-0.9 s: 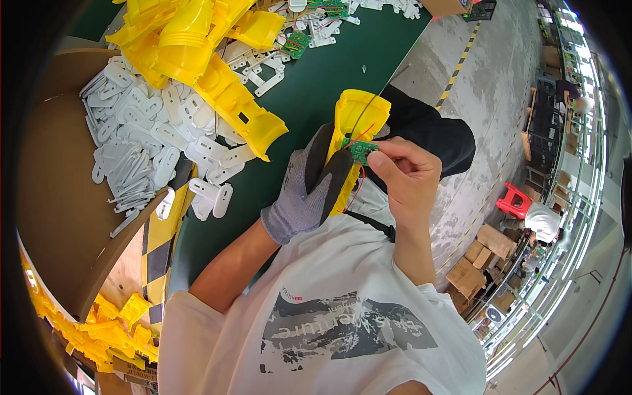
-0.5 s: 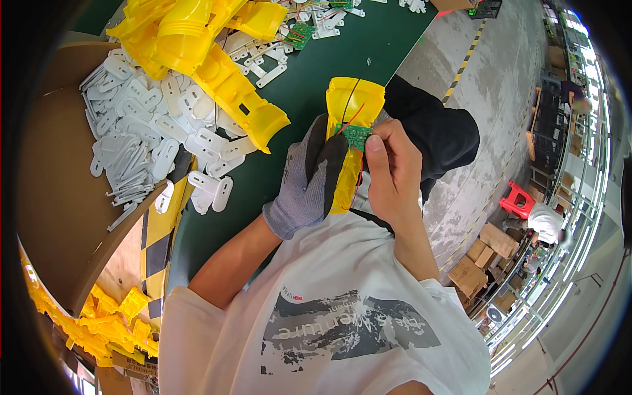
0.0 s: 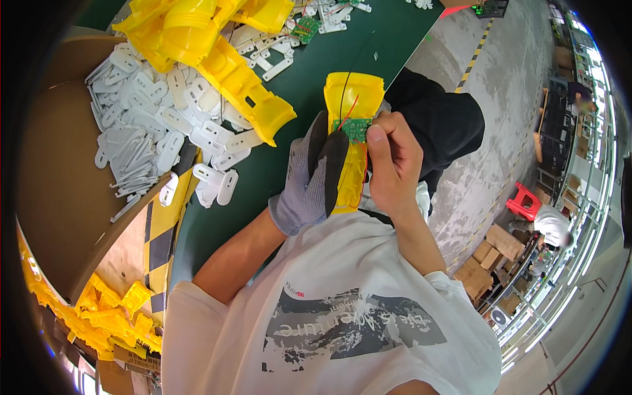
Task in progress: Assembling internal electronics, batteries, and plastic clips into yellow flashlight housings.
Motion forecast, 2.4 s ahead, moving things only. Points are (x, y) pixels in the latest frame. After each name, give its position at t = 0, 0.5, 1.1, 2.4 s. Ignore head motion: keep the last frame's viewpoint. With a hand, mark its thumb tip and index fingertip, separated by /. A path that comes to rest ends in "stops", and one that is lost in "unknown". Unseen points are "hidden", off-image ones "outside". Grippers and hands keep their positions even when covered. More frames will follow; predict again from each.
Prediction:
yellow flashlight housing half: (351, 143) (354, 142) (365, 152) (363, 161)
green circuit board with wires: (354, 129) (358, 132) (363, 147) (364, 151)
left hand: (344, 141)/(352, 123) (346, 137)/(350, 111) (368, 152)/(355, 102) (363, 150)/(358, 119)
right hand: (367, 130)/(363, 141) (400, 61)/(399, 68) (354, 33)/(357, 25) (417, 129)/(411, 126)

